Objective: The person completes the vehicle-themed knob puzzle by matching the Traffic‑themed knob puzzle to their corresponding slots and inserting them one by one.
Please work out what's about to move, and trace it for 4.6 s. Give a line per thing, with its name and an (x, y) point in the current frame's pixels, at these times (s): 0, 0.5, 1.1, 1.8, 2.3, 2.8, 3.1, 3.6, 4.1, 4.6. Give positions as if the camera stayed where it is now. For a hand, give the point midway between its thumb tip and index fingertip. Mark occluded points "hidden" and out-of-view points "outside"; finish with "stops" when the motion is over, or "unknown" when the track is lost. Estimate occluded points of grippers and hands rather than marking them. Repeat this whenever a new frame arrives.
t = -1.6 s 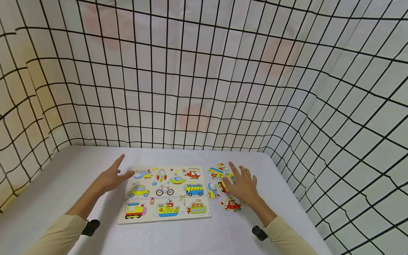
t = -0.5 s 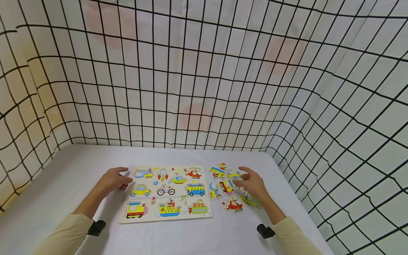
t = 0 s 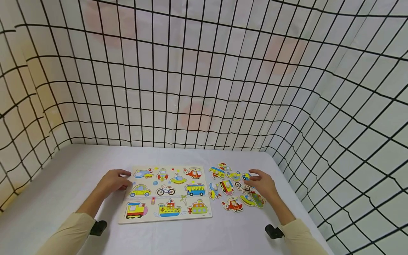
blue and yellow aircraft puzzle piece: (214, 191) (214, 191) (214, 191) (214, 191) (214, 191) (214, 190) (213, 190) (214, 190) (214, 190) (208, 184)
right hand: (249, 175) (247, 174) (241, 173) (235, 174) (221, 181) (219, 188) (218, 189) (218, 189) (218, 188) (213, 181)

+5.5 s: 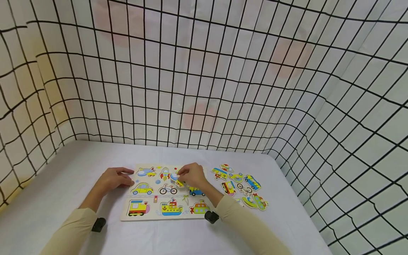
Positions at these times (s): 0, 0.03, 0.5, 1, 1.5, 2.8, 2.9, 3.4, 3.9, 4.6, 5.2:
blue and yellow aircraft puzzle piece: (177, 179) (175, 179) (164, 180) (162, 180) (155, 178) (144, 172) stops
right hand: (181, 177) (180, 177) (169, 178) (167, 178) (161, 176) (148, 169) (149, 170) (151, 168) (150, 170) (160, 165) (192, 160)

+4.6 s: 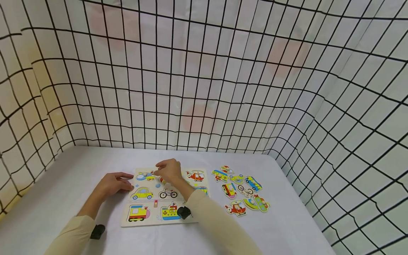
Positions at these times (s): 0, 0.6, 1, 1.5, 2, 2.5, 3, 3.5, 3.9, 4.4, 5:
rocket puzzle piece: (227, 170) (227, 170) (227, 170) (227, 170) (226, 169) (227, 169) (226, 169) (226, 168) (221, 165) (205, 168) (184, 176)
right hand: (159, 169) (191, 162) (211, 157) (228, 160) (232, 166) (231, 167) (229, 167) (230, 167) (224, 164) (209, 167) (188, 174)

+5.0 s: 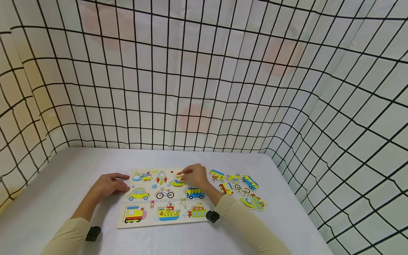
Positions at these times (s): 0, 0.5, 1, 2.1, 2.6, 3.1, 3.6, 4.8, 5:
rocket puzzle piece: (181, 176) (170, 180) (169, 179) (162, 178) stops
right hand: (185, 174) (173, 177) (173, 178) (164, 176) (164, 176) (172, 171) (189, 168) (223, 168) (228, 170)

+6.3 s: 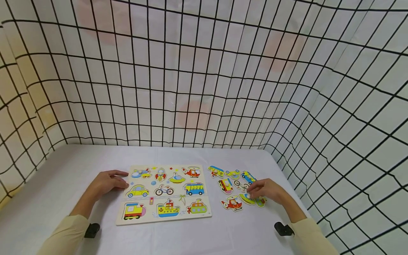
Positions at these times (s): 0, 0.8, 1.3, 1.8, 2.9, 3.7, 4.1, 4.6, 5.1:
yellow flying saucer puzzle piece: (247, 198) (248, 198) (248, 198) (244, 190) (212, 179) (195, 180) (189, 178) (179, 179) (178, 179)
right hand: (250, 192) (250, 196) (250, 196) (247, 189) (214, 178) (198, 178) (192, 177) (184, 177) (180, 177)

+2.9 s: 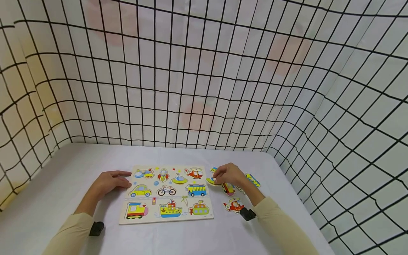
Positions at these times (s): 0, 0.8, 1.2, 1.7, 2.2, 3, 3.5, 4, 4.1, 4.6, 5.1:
yellow flying saucer puzzle piece: (214, 181) (198, 181) (191, 180) (182, 180) stops
right hand: (217, 179) (201, 179) (195, 178) (186, 178) (182, 178) (182, 179) (183, 178) (191, 175) (194, 173) (214, 168) (227, 177)

